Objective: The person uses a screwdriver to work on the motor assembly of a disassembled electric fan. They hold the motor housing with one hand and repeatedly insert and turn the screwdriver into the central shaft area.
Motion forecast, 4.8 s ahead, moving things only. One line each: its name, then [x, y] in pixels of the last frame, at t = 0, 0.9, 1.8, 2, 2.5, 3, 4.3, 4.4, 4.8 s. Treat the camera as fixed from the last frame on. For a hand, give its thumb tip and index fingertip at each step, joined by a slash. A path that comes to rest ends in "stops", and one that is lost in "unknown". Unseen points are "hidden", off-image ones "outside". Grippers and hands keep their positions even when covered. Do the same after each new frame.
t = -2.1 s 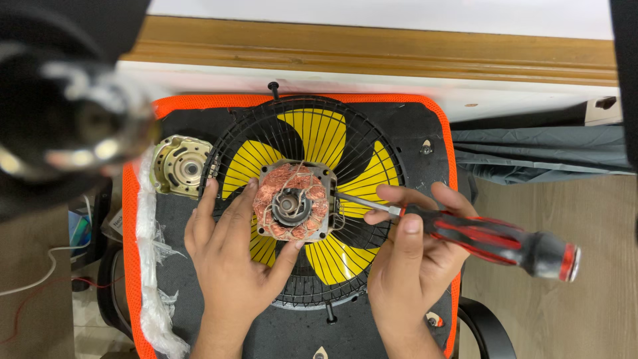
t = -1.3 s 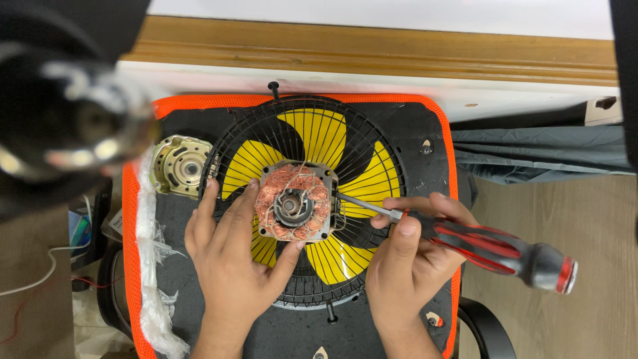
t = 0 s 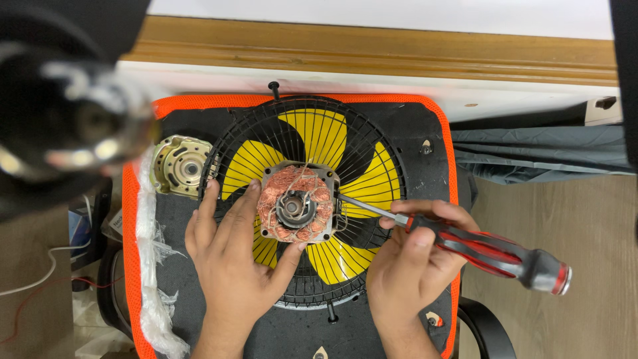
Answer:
red and black screwdriver: [457, 239] [462, 219] [461, 223] [462, 225] [455, 248] [454, 243] [455, 234] stops
right hand: [424, 231]/[441, 207] [412, 202]/[435, 188] [437, 218]/[454, 186] [506, 252]/[473, 184] [501, 292]/[497, 216] [513, 282]/[536, 225] [423, 230]/[486, 210] [418, 226]/[476, 212] [422, 230]/[480, 205]

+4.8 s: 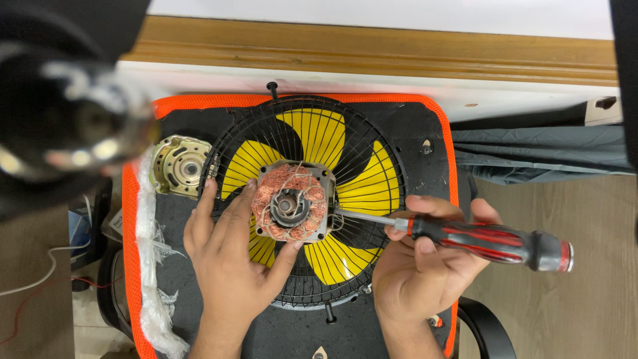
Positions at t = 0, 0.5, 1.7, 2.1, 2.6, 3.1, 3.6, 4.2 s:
right hand: [421, 230]/[480, 205] [424, 227]/[479, 205] [425, 230]/[469, 206] [420, 227]/[467, 210] [428, 240]/[465, 209] [424, 222]/[452, 214] [425, 228]/[460, 210] [423, 224]/[467, 195]

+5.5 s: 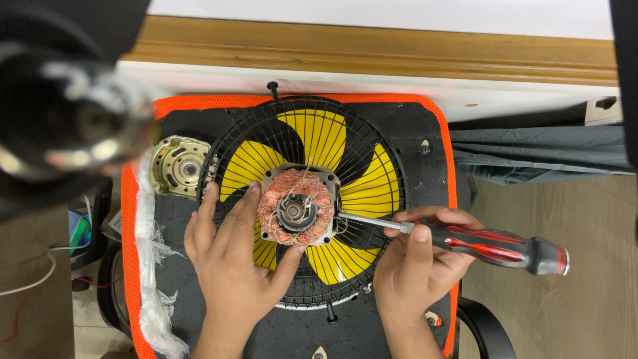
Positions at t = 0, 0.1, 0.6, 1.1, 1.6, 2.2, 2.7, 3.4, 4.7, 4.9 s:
right hand: [420, 229]/[441, 215] [424, 233]/[443, 214] [417, 230]/[442, 216] [421, 229]/[451, 204] [425, 248]/[445, 211] [414, 228]/[445, 212] [420, 235]/[444, 213] [419, 231]/[444, 212] [420, 234]/[448, 211] [421, 244]/[447, 211]

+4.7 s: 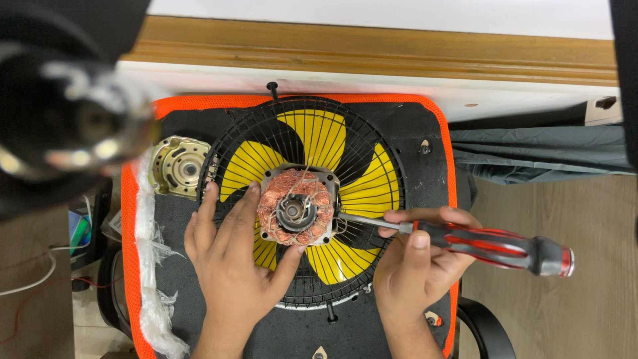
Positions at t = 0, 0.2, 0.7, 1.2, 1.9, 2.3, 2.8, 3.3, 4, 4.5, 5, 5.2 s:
right hand: [420, 234]/[449, 211] [421, 243]/[448, 210] [419, 250]/[450, 210] [418, 246]/[448, 212] [416, 239]/[453, 211] [421, 246]/[453, 206] [417, 246]/[450, 213] [421, 249]/[452, 208] [424, 243]/[453, 205] [416, 240]/[445, 218] [413, 234]/[442, 218] [416, 245]/[448, 216]

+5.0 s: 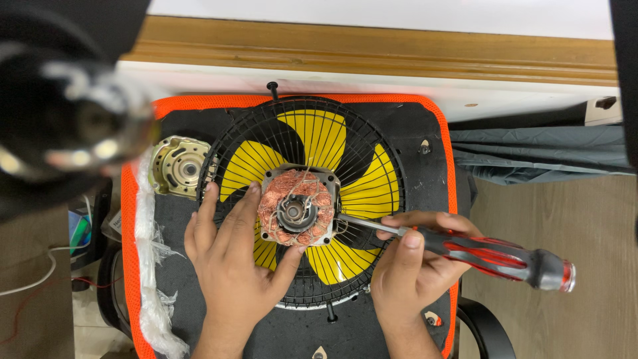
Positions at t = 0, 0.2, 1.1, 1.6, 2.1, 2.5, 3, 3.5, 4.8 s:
red and black screwdriver: [459, 247] [458, 246] [458, 245] [459, 246] [459, 243] [458, 246] [460, 242] [459, 248] [458, 261]
right hand: [414, 234]/[442, 218] [416, 245]/[449, 216] [424, 247]/[449, 215] [421, 244]/[447, 216] [418, 240]/[447, 216] [415, 234]/[440, 223] [409, 236]/[452, 214] [424, 247]/[454, 204] [401, 235]/[430, 228]

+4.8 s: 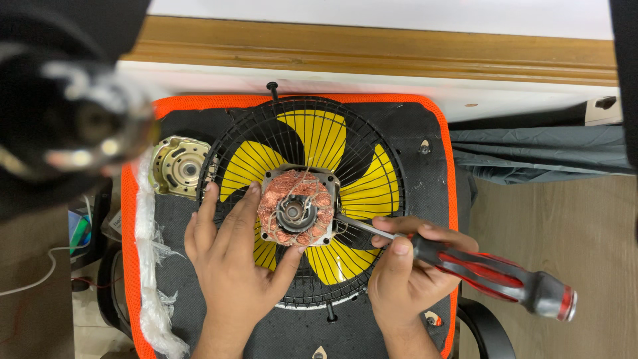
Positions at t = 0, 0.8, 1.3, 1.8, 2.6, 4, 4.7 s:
red and black screwdriver: [459, 262] [459, 261] [457, 259] [457, 256] [459, 252] [459, 248] [458, 254]
right hand: [401, 236]/[430, 229] [412, 245]/[433, 228] [419, 246]/[439, 224] [418, 245]/[438, 222] [434, 263]/[451, 209] [418, 248]/[453, 216] [423, 255]/[447, 217]

